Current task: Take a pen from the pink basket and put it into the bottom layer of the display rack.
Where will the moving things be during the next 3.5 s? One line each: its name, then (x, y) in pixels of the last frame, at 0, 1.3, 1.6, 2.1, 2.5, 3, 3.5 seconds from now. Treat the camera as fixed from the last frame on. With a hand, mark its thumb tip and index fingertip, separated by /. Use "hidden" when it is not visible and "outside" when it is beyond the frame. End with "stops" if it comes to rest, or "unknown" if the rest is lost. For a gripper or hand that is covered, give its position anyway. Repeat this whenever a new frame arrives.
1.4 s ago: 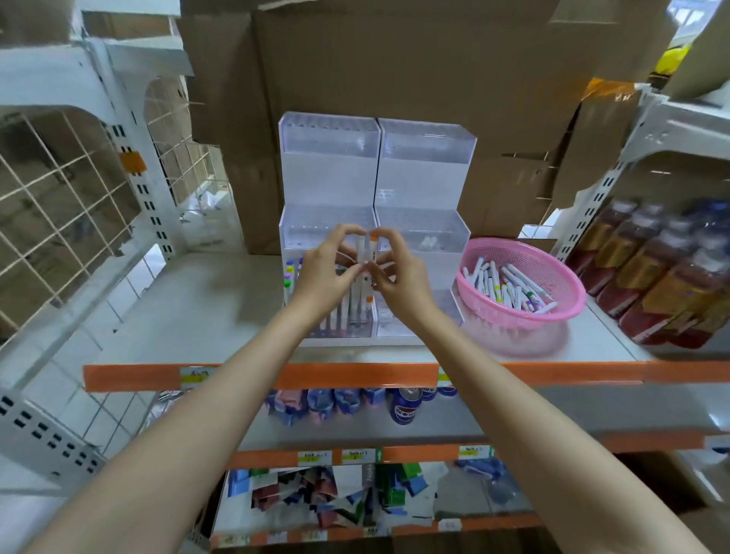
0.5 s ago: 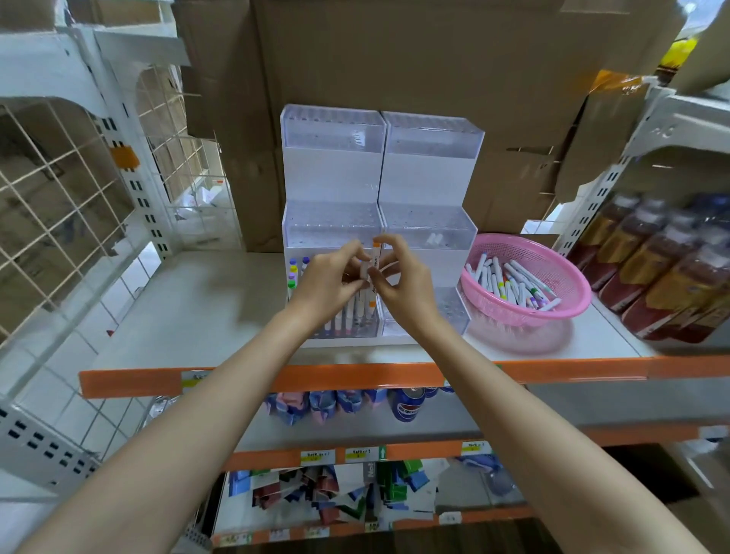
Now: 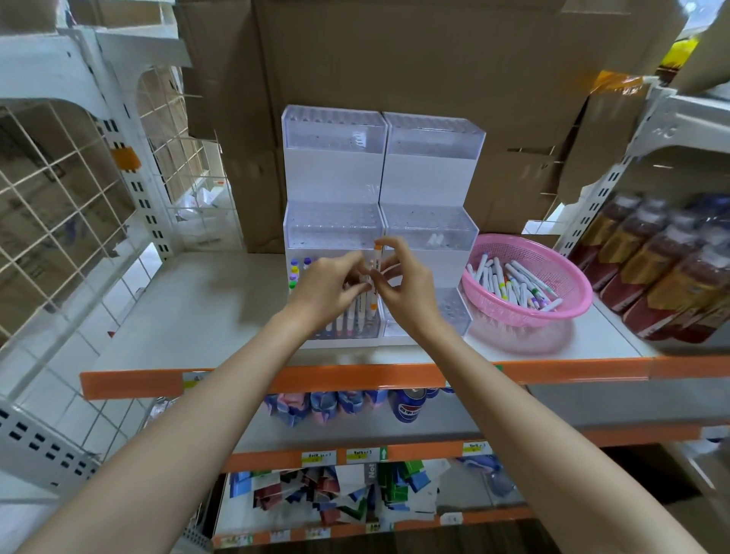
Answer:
white marker with orange cap: (375, 276) (381, 280) (376, 293) (375, 299) (373, 308) stops
left hand: (368, 284)/(362, 274) (360, 298)/(358, 284) (351, 303)/(355, 273) (345, 307)/(357, 275) (345, 305)/(357, 276) (346, 303)/(355, 277) (422, 279)/(415, 263)
right hand: (371, 272)/(377, 244) (377, 274)/(384, 248) (376, 283)/(379, 258) (376, 291)/(380, 273) (375, 303)/(378, 287) (369, 310)/(367, 270) (443, 278)/(441, 257)

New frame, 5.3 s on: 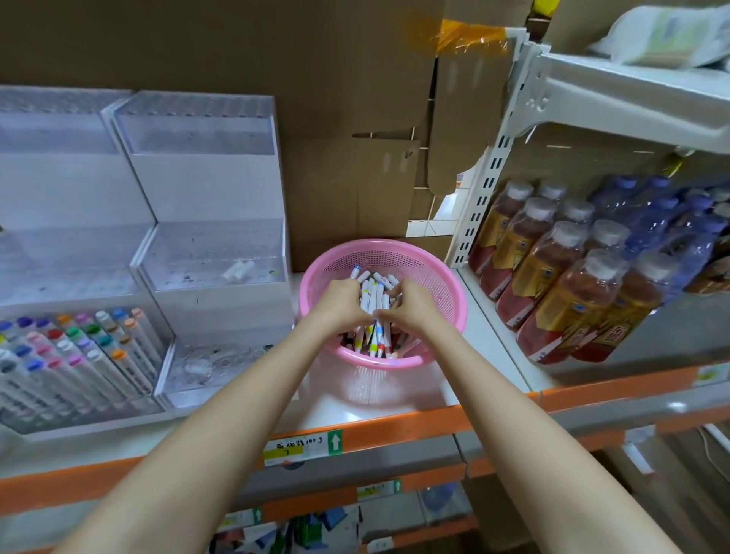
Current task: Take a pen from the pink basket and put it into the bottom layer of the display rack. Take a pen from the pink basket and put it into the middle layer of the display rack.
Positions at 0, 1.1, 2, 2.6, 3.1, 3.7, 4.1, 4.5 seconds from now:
white marker with yellow cap: hidden (286, 274) outside outside outside outside outside outside
white marker with dark red cap: hidden (315, 280) (20, 171) outside outside outside outside outside
left hand: (373, 314)/(365, 303) (296, 272)/(283, 228) outside outside outside outside outside outside
right hand: (384, 304)/(388, 296) (308, 265)/(308, 233) (6, 144)/(6, 106) outside outside outside outside outside

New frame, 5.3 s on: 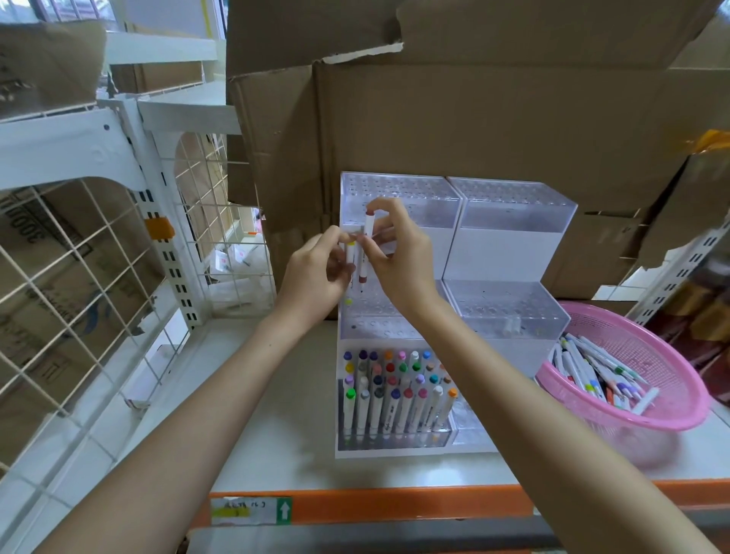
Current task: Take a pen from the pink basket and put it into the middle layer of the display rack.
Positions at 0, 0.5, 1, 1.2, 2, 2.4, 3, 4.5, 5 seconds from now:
white marker with dark red cap: (366, 248) (365, 251) (364, 252) (361, 261) (362, 271) stops
white marker with tan cap: hidden hidden hidden hidden hidden hidden hidden (579, 364) (587, 345)
left hand: (349, 266)/(349, 248) (341, 262)/(350, 233) (331, 256)/(345, 238) (330, 258)/(345, 237) (334, 265)/(347, 236) (348, 271)/(353, 233) (526, 324)/(519, 283) (588, 380)/(572, 352) (591, 352)/(582, 319)
right hand: (361, 234)/(369, 215) (359, 237)/(368, 216) (360, 240)/(369, 217) (358, 253)/(364, 233) (363, 261)/(364, 238) (382, 275)/(381, 232) (532, 310)/(528, 271) (584, 371)/(596, 383) (598, 358)/(595, 324)

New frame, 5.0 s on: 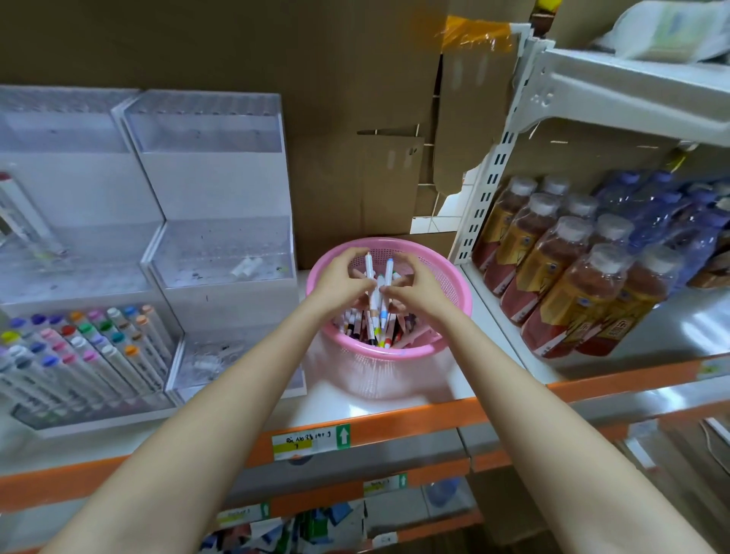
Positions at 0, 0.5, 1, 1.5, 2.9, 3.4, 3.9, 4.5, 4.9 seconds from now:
white marker with tan cap: (371, 281) (351, 266) (171, 249) outside (29, 184) (32, 186) (32, 190) (49, 214) (49, 216)
white marker with blue cap: (387, 286) (367, 260) (233, 245) (68, 195) (40, 161) (40, 161) (42, 161) (42, 167) (43, 181)
left hand: (371, 287)/(369, 253) (355, 264)/(359, 231) (159, 232)/(158, 185) outside (15, 165)/(3, 137) (15, 163)/outside (17, 169)/(2, 142) (35, 201)/(15, 179) (28, 209)/(11, 172)
right hand: (384, 293)/(389, 257) (367, 267)/(366, 222) (225, 245)/(229, 192) (52, 194)/(54, 138) (32, 160)/(11, 99) (31, 158)/(9, 97) (31, 158)/(12, 98) (33, 166)/(15, 107) (39, 181)/(7, 121)

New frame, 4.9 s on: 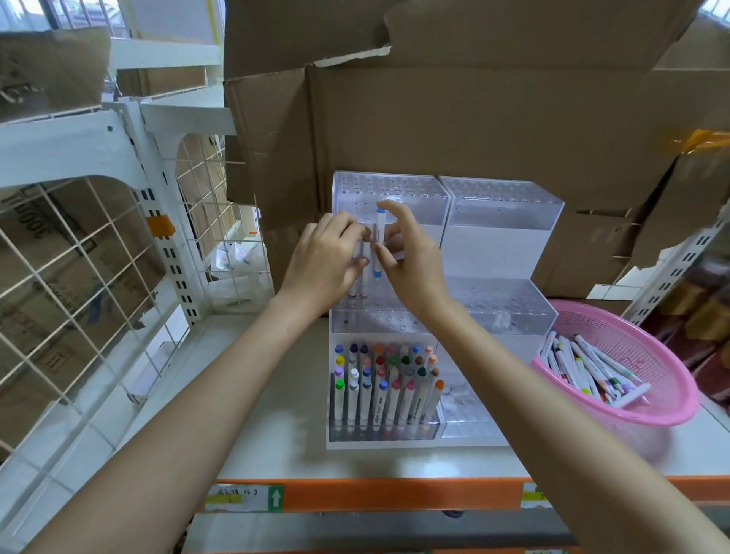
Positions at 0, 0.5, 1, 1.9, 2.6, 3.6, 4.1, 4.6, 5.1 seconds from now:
white marker with blue cap: (379, 243) (379, 246) (379, 255) (378, 266) stops
white marker with black cap: hidden hidden hidden hidden hidden (573, 358) (581, 355) (612, 313) (499, 271)
white marker with green cap: hidden hidden hidden hidden hidden (582, 358) (588, 354) (613, 313) (518, 271)
left hand: (361, 262)/(362, 235) (352, 261)/(361, 236) (349, 256)/(361, 236) (373, 264)/(373, 233) (626, 348)/(600, 328) (581, 371)/(561, 361) (589, 363)/(580, 352) (623, 320)/(622, 277) (508, 265)/(507, 214)
right hand: (377, 243)/(380, 202) (377, 247)/(384, 209) (377, 255)/(383, 224) (394, 271)/(397, 224) (622, 344)/(609, 304) (591, 378)/(596, 380) (593, 371)/(589, 340) (613, 326)/(608, 286) (510, 277)/(519, 231)

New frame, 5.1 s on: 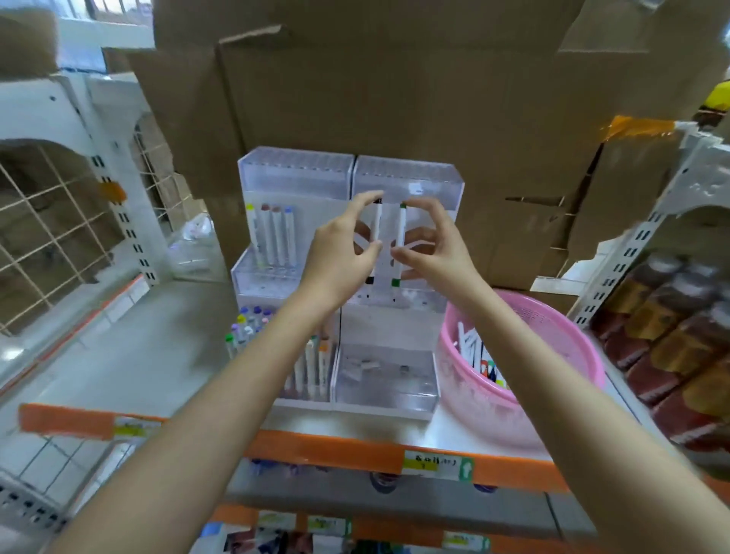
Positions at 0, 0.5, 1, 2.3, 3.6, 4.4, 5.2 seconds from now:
white marker with black cap: (374, 241) (271, 216) (279, 191) (291, 228) stops
white marker with green cap: (399, 244) (303, 215) (304, 196) (308, 201) (303, 230) (306, 237) (304, 220)
left hand: (384, 237)/(382, 187) (285, 213)/(280, 165) (292, 186)/(288, 146) (298, 207)/(300, 197) (282, 233)/(290, 203) (282, 249)/(287, 208) (338, 269)/(345, 228)
right hand: (392, 250)/(401, 206) (301, 221)/(304, 177) (301, 194)/(315, 162) (308, 201)/(315, 170) (302, 229)/(309, 203) (308, 231)/(315, 212) (356, 261)/(361, 228)

